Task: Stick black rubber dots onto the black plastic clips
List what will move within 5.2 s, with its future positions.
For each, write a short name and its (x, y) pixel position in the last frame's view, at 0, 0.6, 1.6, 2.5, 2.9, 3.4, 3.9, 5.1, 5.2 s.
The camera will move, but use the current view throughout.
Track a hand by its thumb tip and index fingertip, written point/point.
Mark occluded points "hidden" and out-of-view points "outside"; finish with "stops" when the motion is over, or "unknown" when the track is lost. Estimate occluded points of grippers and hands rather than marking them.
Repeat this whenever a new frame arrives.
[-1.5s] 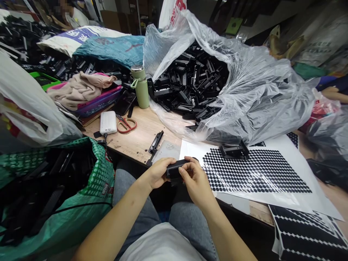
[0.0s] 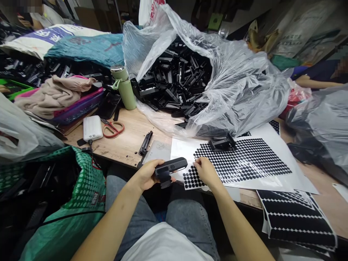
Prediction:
black plastic clip: (171, 167) (172, 167) (142, 132) (158, 154) stops
black plastic clip: (146, 143) (146, 143) (148, 138) (167, 159) (168, 163) stops
left hand: (165, 162)/(171, 165) (168, 162)/(170, 165) (150, 143)/(147, 141) (164, 153)/(166, 156) (166, 156)/(168, 158) (167, 157)/(170, 162) (168, 157)/(170, 163) (171, 157)/(172, 159) (171, 155)/(173, 158)
right hand: (195, 161)/(196, 165) (180, 163)/(179, 169) (173, 170)/(172, 173) (185, 151)/(187, 156) (186, 154)/(185, 158) (187, 156)/(186, 159) (193, 155)/(194, 155) (179, 160)/(180, 162) (179, 159)/(182, 160)

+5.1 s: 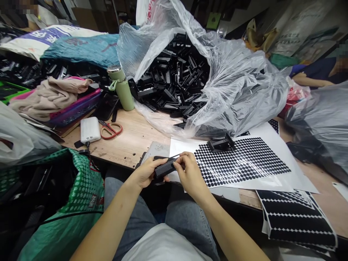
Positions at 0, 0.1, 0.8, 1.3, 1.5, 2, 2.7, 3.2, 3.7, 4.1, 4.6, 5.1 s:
black plastic clip: (167, 167) (169, 165) (172, 156) (163, 150) (156, 148) (149, 144) (150, 149) stops
black plastic clip: hidden hidden hidden hidden hidden (181, 125) (174, 120) (170, 132) (180, 155) (180, 159) stops
small black rubber strip: hidden hidden hidden (167, 168) (172, 162) (183, 157) (198, 148) (194, 152) hidden hidden hidden hidden
left hand: (169, 159)/(170, 161) (169, 157)/(171, 160) (168, 154)/(172, 154) (156, 149)/(161, 147) (150, 147)/(157, 143) (146, 144)/(149, 144) (181, 127)/(181, 125) (159, 125)/(164, 130) (168, 149)/(170, 152) (169, 153)/(170, 156) (170, 154)/(171, 158) (171, 154)/(171, 159)
right hand: (177, 162)/(178, 164) (177, 161)/(180, 162) (173, 169)/(172, 168) (174, 167)/(174, 169) (176, 162)/(177, 163) (184, 156)/(194, 147) (191, 159)/(197, 151) (202, 151)/(201, 156) (194, 152)/(195, 158) (193, 156)/(194, 162) stops

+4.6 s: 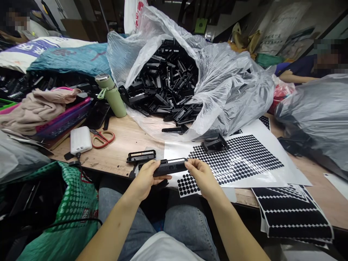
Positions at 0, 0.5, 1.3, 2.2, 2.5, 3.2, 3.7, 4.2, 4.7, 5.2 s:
black plastic clip: (170, 167) (170, 167) (170, 168) (171, 169) (165, 161) (168, 167) (167, 168) (168, 159) (160, 153) (136, 146)
small black rubber strip: hidden hidden hidden hidden hidden hidden hidden hidden (168, 166) (187, 166)
left hand: (162, 160)/(164, 164) (163, 160)/(164, 164) (163, 160)/(164, 165) (164, 163)/(166, 166) (155, 159)/(161, 160) (162, 160)/(166, 162) (162, 161)/(166, 163) (157, 157)/(162, 158) (146, 154)/(155, 153) (141, 146)/(137, 141)
right hand: (185, 161)/(187, 167) (186, 162)/(186, 166) (187, 162)/(187, 167) (187, 162)/(187, 165) (195, 162)/(194, 163) (180, 161)/(180, 167) (175, 162)/(175, 167) (170, 173)/(169, 171) (170, 176)/(167, 177) (194, 173)/(193, 172)

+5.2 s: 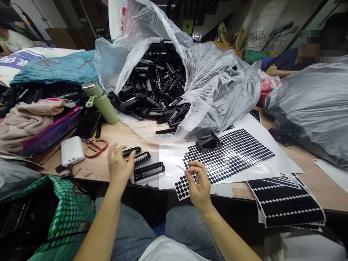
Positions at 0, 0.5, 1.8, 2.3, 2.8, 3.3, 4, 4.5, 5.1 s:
black plastic clip: (166, 131) (163, 130) (161, 179) (161, 183) (162, 184) (160, 183) (158, 183) (162, 181) (161, 178)
small black rubber strip: (181, 167) (235, 167) hidden hidden hidden hidden hidden hidden hidden
left hand: (135, 151)/(130, 147) (173, 118)/(170, 114) (163, 170)/(161, 175) (166, 174)/(162, 179) (167, 175)/(163, 180) (163, 174)/(160, 179) (164, 171)/(163, 177) (165, 170)/(163, 176) (163, 169)/(160, 175)
right hand: (188, 173)/(186, 173) (239, 175)/(240, 176) (178, 171)/(183, 177) (178, 174)/(182, 179) (178, 175)/(180, 180) (185, 159)/(185, 161) (169, 174)/(169, 180) (174, 167)/(175, 167) (176, 171)/(177, 168)

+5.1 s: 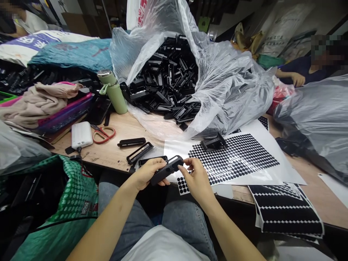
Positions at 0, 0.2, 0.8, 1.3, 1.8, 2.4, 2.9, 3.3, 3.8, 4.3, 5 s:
left hand: (169, 162)/(165, 167) (170, 163)/(165, 167) (170, 163)/(166, 168) (169, 164)/(166, 169) (169, 165)/(167, 170) (170, 165)/(166, 171) (172, 168)/(168, 173) (173, 169)/(168, 173) (173, 168)/(170, 173) (172, 167)/(168, 172) (166, 161)/(166, 169)
right hand: (181, 165)/(183, 163) (181, 164)/(182, 163) (181, 165)/(182, 163) (182, 164)/(183, 164) (179, 164)/(181, 167) (181, 166)/(188, 172) (183, 170)/(187, 176) (183, 171)/(187, 177) (184, 171)/(186, 176) (189, 164)/(194, 163) (191, 162)/(194, 158)

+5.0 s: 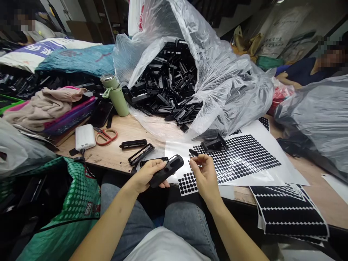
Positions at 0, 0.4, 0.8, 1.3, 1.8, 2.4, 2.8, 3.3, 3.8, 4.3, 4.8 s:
black plastic clip: (153, 162) (153, 162) (153, 162) (153, 162) (153, 162) (146, 164) (142, 165) outside hidden hidden hidden
black plastic clip: (141, 154) (141, 154) (141, 154) (141, 154) (141, 154) (141, 154) (136, 159) outside hidden hidden hidden
black plastic clip: (166, 170) (165, 165) (167, 167) (170, 173) (170, 173) (159, 168) (89, 162) outside hidden hidden hidden
small black rubber strip: (194, 152) (186, 158) (178, 168) hidden hidden (166, 174) hidden hidden hidden (120, 147) (196, 156)
left hand: (167, 162)/(167, 170) (167, 161)/(170, 164) (170, 164)/(172, 167) (176, 177)/(173, 175) (175, 173)/(172, 173) (162, 169)/(161, 167) (86, 155)/(95, 156) outside outside (110, 148)/(106, 144) (170, 121)/(170, 118)
right hand: (191, 163)/(194, 159) (190, 160)/(191, 161) (186, 163)/(191, 158) (182, 168)/(184, 168) (183, 165)/(189, 163) (178, 159)/(181, 160) (152, 167)/(142, 158) (32, 198)/(28, 178) (56, 184)/(47, 177) (125, 144)/(131, 148) (203, 156)/(203, 162)

